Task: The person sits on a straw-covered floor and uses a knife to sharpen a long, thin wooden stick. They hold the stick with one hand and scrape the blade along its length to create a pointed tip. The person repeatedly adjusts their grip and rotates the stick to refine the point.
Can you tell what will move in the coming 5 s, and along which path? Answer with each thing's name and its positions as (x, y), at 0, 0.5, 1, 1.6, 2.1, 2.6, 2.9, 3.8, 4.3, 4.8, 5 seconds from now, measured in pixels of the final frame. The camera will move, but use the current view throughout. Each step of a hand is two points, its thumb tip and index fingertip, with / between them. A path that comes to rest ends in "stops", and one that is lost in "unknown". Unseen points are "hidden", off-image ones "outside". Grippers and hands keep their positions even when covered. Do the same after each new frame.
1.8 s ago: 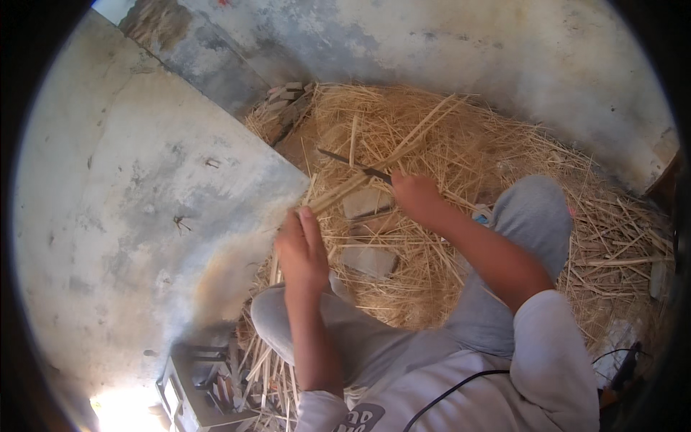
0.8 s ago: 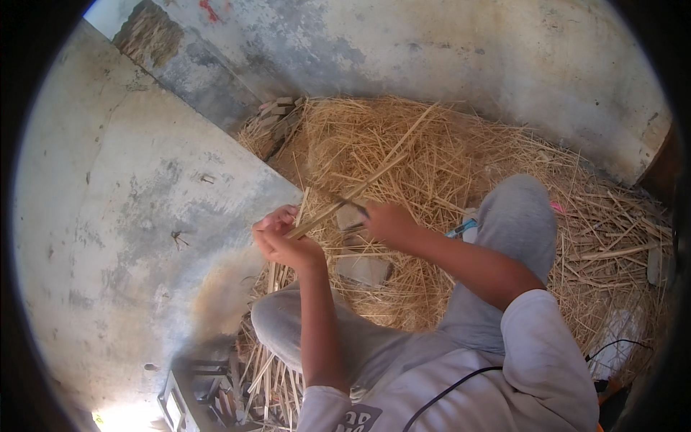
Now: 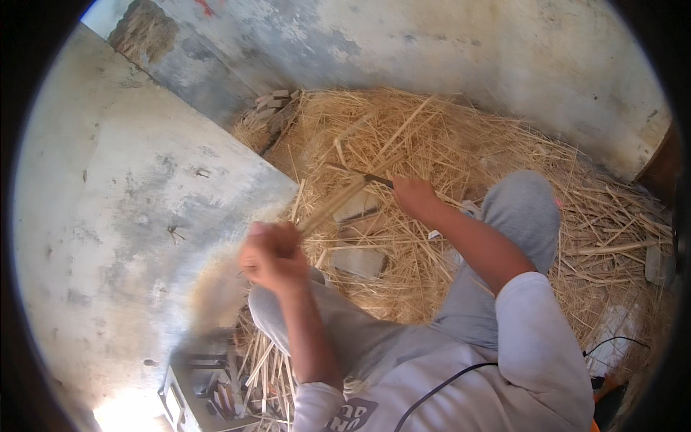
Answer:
long thin wooden stick: (339, 201) (318, 234) (304, 255) (308, 238) (315, 254) (324, 250) (324, 243) (311, 250) (305, 251) (297, 253) (299, 253)
long dark knife: (367, 176) (386, 183) (388, 193) (397, 219) (384, 231) (368, 220) (417, 213) (300, 218) (407, 218) (422, 214) (406, 177)
left hand: (255, 226)/(269, 258) (166, 313)/(202, 342) (141, 333)/(176, 352) (179, 272)/(202, 297) (195, 299)/(217, 323) (199, 306)/(222, 330) (192, 306)/(218, 327) (184, 297)/(207, 320) (185, 295)/(207, 315) stops
right hand: (394, 196)/(402, 187) (405, 198)/(407, 193) (400, 204)/(411, 206) (391, 237)/(398, 230) (390, 242)/(398, 239) (394, 246)/(397, 244) (418, 239)/(423, 236) (344, 235)/(353, 230) (407, 230)/(412, 240) (422, 237)/(429, 241) (418, 217)/(425, 219)

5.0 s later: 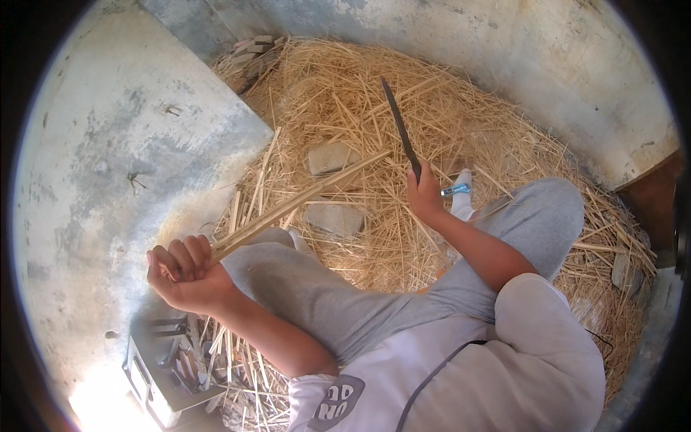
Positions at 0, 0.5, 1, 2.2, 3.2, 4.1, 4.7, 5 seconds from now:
long thin wooden stick: (294, 202) (292, 201) (290, 203) (287, 204) (285, 206) (286, 205) (284, 205) (281, 208)
long dark knife: (403, 134) (418, 192) (418, 177) (420, 186) (416, 198) stops
right hand: (411, 177)/(416, 181) (417, 197)/(424, 207) (412, 188)/(423, 188) (423, 197)/(427, 211) (417, 220)/(429, 228) (417, 225)/(430, 225) stops

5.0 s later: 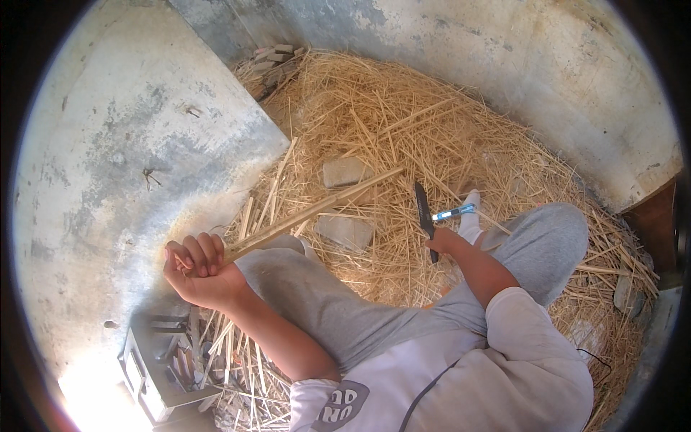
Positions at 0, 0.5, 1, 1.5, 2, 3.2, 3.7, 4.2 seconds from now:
long thin wooden stick: (300, 216) (295, 221) (310, 246) (310, 246) (310, 246) (265, 157) (217, 217) (242, 237)
long dark knife: (425, 218) (425, 218) (423, 221) (422, 221) (423, 221) (384, 138) (351, 160) (339, 173)
right hand: (426, 245)/(437, 243) (427, 244)/(438, 245) (430, 261)/(435, 258) (431, 260)/(434, 256) (429, 259)/(433, 255) (357, 164)/(355, 167) (328, 183)/(328, 187) (325, 178)/(322, 189)

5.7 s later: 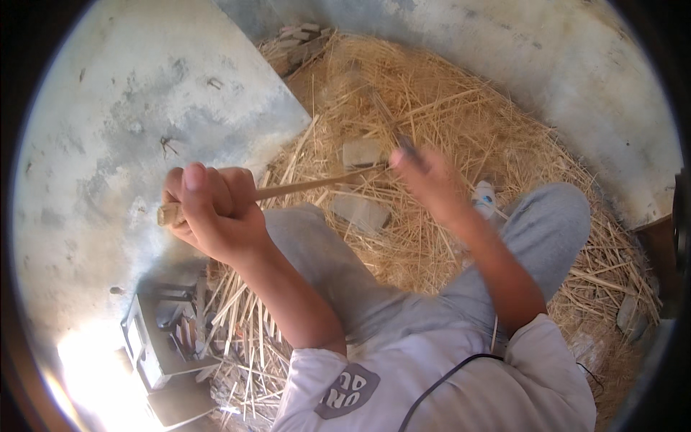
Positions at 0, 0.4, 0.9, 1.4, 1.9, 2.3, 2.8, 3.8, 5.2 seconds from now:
long thin wooden stick: (286, 189) (288, 184) (290, 188) (268, 182) (271, 174) (260, 186) (259, 196) (247, 188) (232, 162)
long dark knife: (396, 130) (367, 187) (603, 78) (403, 95) (365, 182) (606, 53) (467, 19) (425, 99) (332, 168)
left hand: (192, 168)/(194, 218) (191, 156)/(199, 212) (189, 160)/(193, 223) (170, 156)/(169, 208) (193, 139)/(187, 195) (171, 157)/(171, 209) (174, 172)/(173, 226) (174, 170)/(165, 217) (203, 137)/(194, 171)
right hand: (394, 156)/(407, 175) (376, 227)/(383, 238) (558, 72)/(533, 93) (409, 136)/(422, 154) (379, 217)/(382, 218) (589, 47)/(587, 74) (465, 54)/(469, 62) (420, 129)/(430, 140) (376, 152)/(381, 160)

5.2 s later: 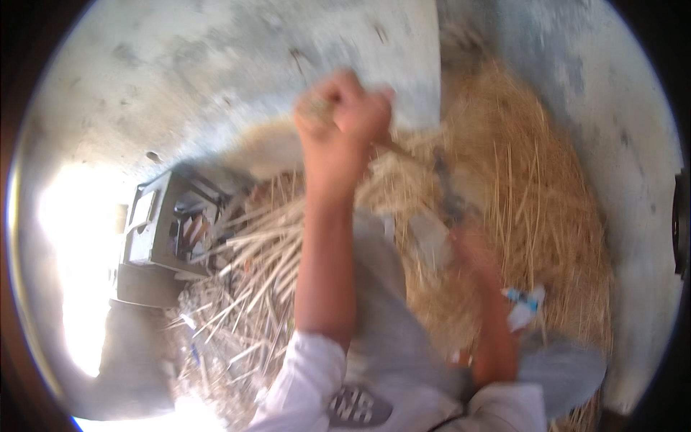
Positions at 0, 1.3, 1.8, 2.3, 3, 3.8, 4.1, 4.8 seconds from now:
long thin wooden stick: (387, 144) (387, 148) (418, 184) (528, 245) (475, 204) (478, 254) (467, 238) (460, 232)
long dark knife: (447, 194) (499, 198) (514, 214) (620, 223) (522, 233) (454, 213) (458, 224) (441, 200)
left hand: (385, 98)/(347, 132) (355, 95)/(312, 133) (374, 92)/(291, 158) (571, 146)/(485, 177) (455, 101)/(378, 145) (424, 250)/(363, 257) (396, 201)/(344, 217) (372, 189)/(313, 209)
right hand: (496, 210)/(494, 219) (511, 216)/(517, 223) (513, 264)/(510, 283) (557, 247)/(536, 257) (500, 248)/(478, 261) (453, 244)/(453, 259) (454, 237)/(444, 256) (440, 235)/(434, 257)

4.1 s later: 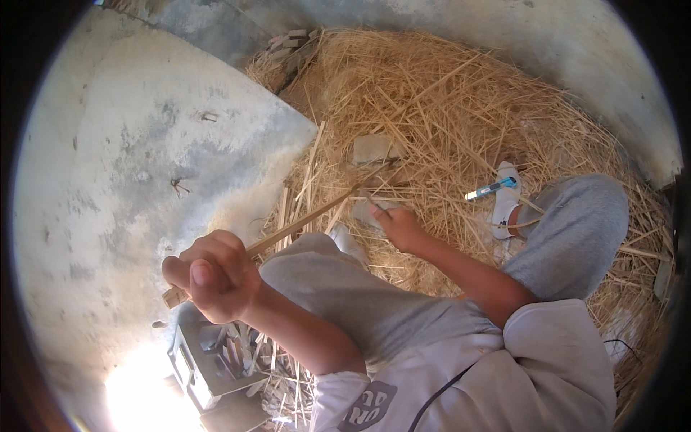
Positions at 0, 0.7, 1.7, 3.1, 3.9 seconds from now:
long thin wooden stick: (286, 231) (292, 228) (286, 232) (271, 168) (271, 210)
long dark knife: (367, 197) (334, 194) (369, 190) (324, 163) (361, 181)
left hand: (195, 262)/(198, 283) (185, 266)/(191, 289) (176, 284)/(184, 300) (133, 165)/(138, 194) (94, 245)/(106, 273)
right hand: (370, 209)/(382, 227) (352, 219)/(372, 235) (377, 205)/(389, 226) (344, 184)/(357, 201) (371, 189)/(392, 213)

